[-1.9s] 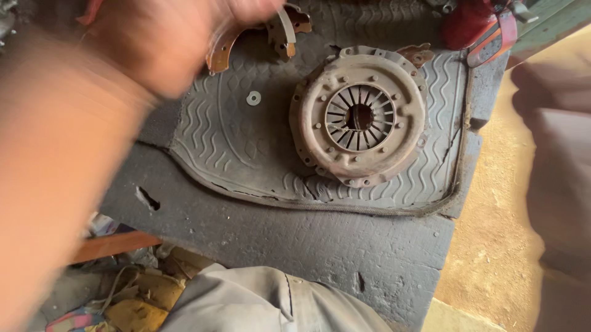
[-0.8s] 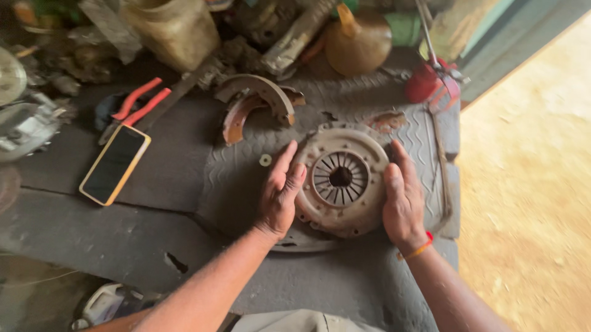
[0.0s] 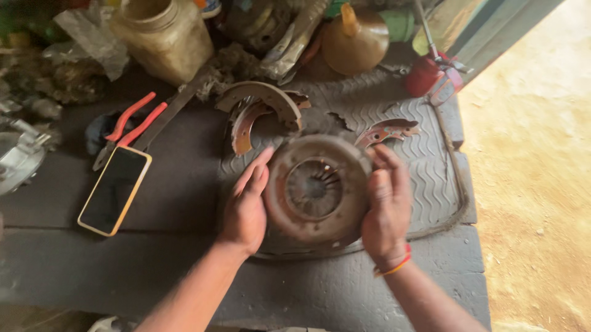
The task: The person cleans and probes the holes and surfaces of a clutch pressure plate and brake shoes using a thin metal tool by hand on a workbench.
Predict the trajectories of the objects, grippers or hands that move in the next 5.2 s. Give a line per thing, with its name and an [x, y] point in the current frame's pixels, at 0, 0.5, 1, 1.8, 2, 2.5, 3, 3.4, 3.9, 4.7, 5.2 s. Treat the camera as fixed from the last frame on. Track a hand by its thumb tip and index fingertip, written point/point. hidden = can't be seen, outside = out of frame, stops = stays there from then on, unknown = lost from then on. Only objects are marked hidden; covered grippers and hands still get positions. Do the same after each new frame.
round clutch pressure plate: [316, 190] [303, 214] [284, 224] [303, 214] [300, 187] [315, 193] [315, 193] [315, 193] [315, 193] [315, 178] [316, 194]
rusty curved brake shoe: [380, 131] [380, 131] [425, 161] [395, 133] stops
small yellow tape roll: hidden hidden [309, 169] [372, 122] [394, 121] [361, 83] [374, 98] stops
long flat metal blade: [174, 109] [174, 109] [174, 109] [174, 109] [174, 109] [174, 109] [163, 118] [169, 90] [172, 82] [515, 202] [466, 244]
left hand: [257, 168]/[273, 151] [282, 200]/[263, 162] [280, 217]/[272, 167] [309, 192]/[306, 143] [310, 159]/[305, 107] [275, 199]/[268, 168] [189, 136]/[177, 121] [174, 111]/[162, 91] [168, 67]/[156, 37] [300, 174]/[280, 139] [291, 179]/[279, 158]
right hand: [381, 173]/[380, 150] [371, 182]/[358, 135] [425, 171]/[442, 159] [362, 139]/[374, 112] [381, 134]/[399, 105] [352, 92]/[363, 74] [375, 189]/[385, 175] [385, 185]/[402, 165] [390, 182]/[412, 163] [430, 208]/[431, 199] [420, 220]/[422, 211]

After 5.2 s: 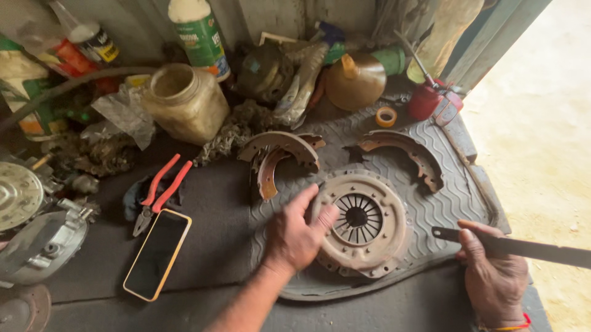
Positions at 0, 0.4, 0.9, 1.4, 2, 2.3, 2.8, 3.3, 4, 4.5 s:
round clutch pressure plate: [356, 219] [365, 228] [363, 228] [361, 224] [361, 225] [364, 224] [363, 221] [359, 226] [363, 222] [355, 235]
long flat metal blade: [526, 249] [564, 228] [562, 232] [578, 262] [590, 262] outside outside [569, 223] [580, 229] [481, 174]
left hand: [334, 207]/[316, 189] [353, 269]/[324, 196] [353, 283]/[319, 202] [355, 281]/[320, 201] [356, 282]/[322, 202] [357, 280]/[323, 201] [356, 277]/[323, 197] [353, 281]/[319, 201] [356, 281]/[319, 200] [333, 247]/[311, 203]
right hand: [465, 233]/[464, 223] [441, 221]/[438, 214] [430, 216]/[427, 216] [427, 230]/[424, 229] [448, 235]/[445, 234] [445, 228]/[445, 227] [445, 237]/[448, 239] [446, 230]/[444, 229] [446, 235]/[444, 235] [418, 226]/[418, 226]

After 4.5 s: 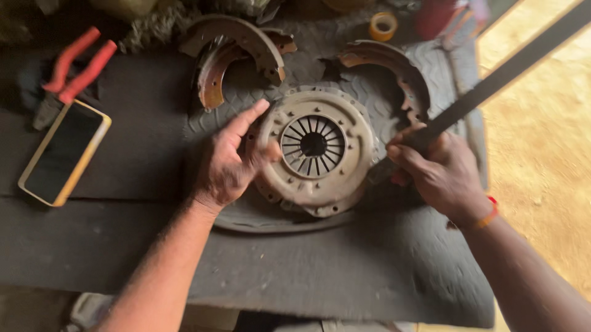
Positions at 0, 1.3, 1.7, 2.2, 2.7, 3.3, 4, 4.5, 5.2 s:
round clutch pressure plate: [313, 148] [304, 162] [311, 164] [312, 144] [308, 145] [315, 138] [314, 141] [318, 141] [314, 148]
long flat metal blade: [494, 81] [491, 140] [504, 140] [536, 144] [480, 161] [482, 152] [513, 114] [507, 110] [453, 117]
left hand: [278, 154]/[263, 101] [267, 138]/[250, 127] [271, 139]/[255, 128] [292, 114]/[281, 95] [282, 110]/[285, 99] [276, 106]/[277, 98] [281, 105]/[280, 97] [289, 105]/[284, 94] [289, 116]/[283, 105]
right hand: [393, 145]/[392, 146] [393, 176]/[390, 173] [400, 176]/[396, 174] [402, 185]/[398, 181] [376, 199]/[374, 197] [386, 185]/[383, 182] [408, 165]/[403, 165] [423, 125]/[428, 121] [401, 131]/[399, 128]

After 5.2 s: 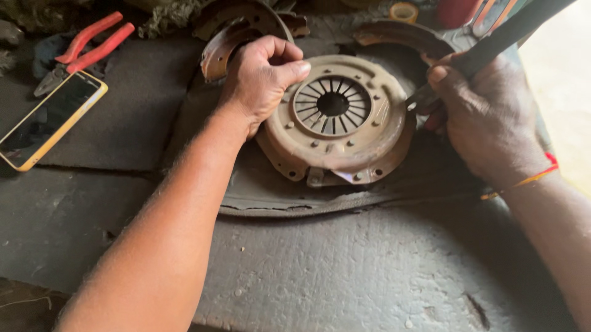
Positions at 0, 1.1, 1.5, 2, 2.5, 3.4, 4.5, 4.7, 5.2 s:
round clutch pressure plate: [332, 112] [338, 125] [340, 129] [352, 86] [356, 86] [351, 90] [348, 103] [351, 104] [336, 94]
long flat metal blade: [503, 39] [513, 47] [517, 50] outside outside outside outside outside outside
right hand: [437, 69]/[434, 71] [444, 101]/[438, 95] [444, 92]/[439, 97] [474, 46]/[472, 50] [470, 44]/[467, 48] [458, 52]/[451, 56] [471, 41]/[464, 45] [468, 44]/[464, 47] [475, 38]/[474, 39]

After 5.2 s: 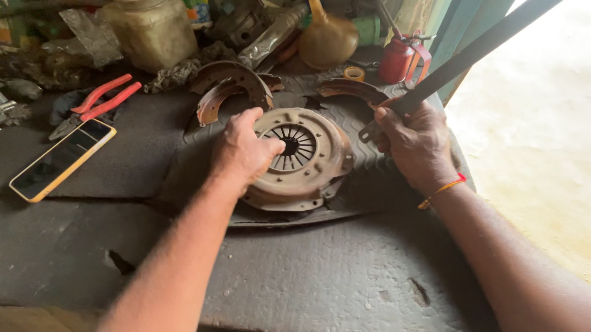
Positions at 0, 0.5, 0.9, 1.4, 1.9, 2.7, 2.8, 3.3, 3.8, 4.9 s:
long flat metal blade: [466, 60] [439, 76] [447, 82] [427, 81] [411, 91] [413, 93] [403, 90] [406, 89] [415, 98] [396, 106]
left hand: [281, 144]/[261, 110] [286, 150]/[269, 110] [287, 150]/[271, 110] [288, 151]/[270, 111] [289, 149]/[270, 112] [282, 129]/[266, 120] [285, 129]/[268, 121] [278, 123]/[264, 114] [279, 122]/[266, 117] [285, 134]/[266, 114]
right hand: [381, 112]/[382, 112] [363, 131]/[364, 131] [364, 137]/[360, 137] [352, 137]/[348, 142] [344, 143]/[341, 153] [348, 135]/[348, 134] [341, 138]/[341, 137] [342, 126]/[338, 125] [347, 149]/[347, 145] [323, 182]/[322, 168]

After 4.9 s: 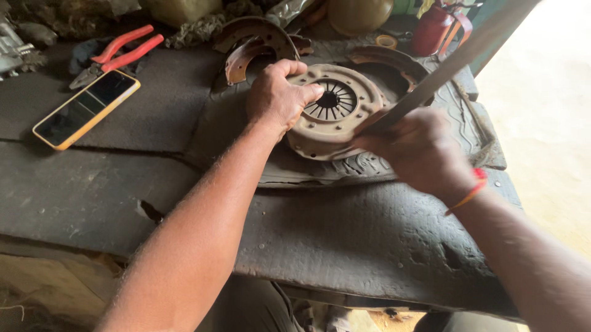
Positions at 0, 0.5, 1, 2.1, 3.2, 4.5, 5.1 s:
round clutch pressure plate: [329, 106] [330, 107] [329, 108] [336, 91] [335, 86] stops
long flat metal blade: [452, 66] [446, 68] [523, 49] [481, 41] [488, 39] [425, 43] [472, 84]
left hand: [320, 93]/[302, 71] [322, 95]/[304, 72] [330, 177]/[350, 110] [326, 75]/[305, 60] [323, 76]/[304, 57] [323, 81]/[305, 60] [320, 80]/[302, 61]
right hand: [359, 142]/[359, 128] [357, 145]/[358, 133] [425, 98]/[427, 98] [409, 93]/[412, 88] [411, 84]/[411, 80] [359, 117]/[360, 109] [369, 122]/[372, 113]

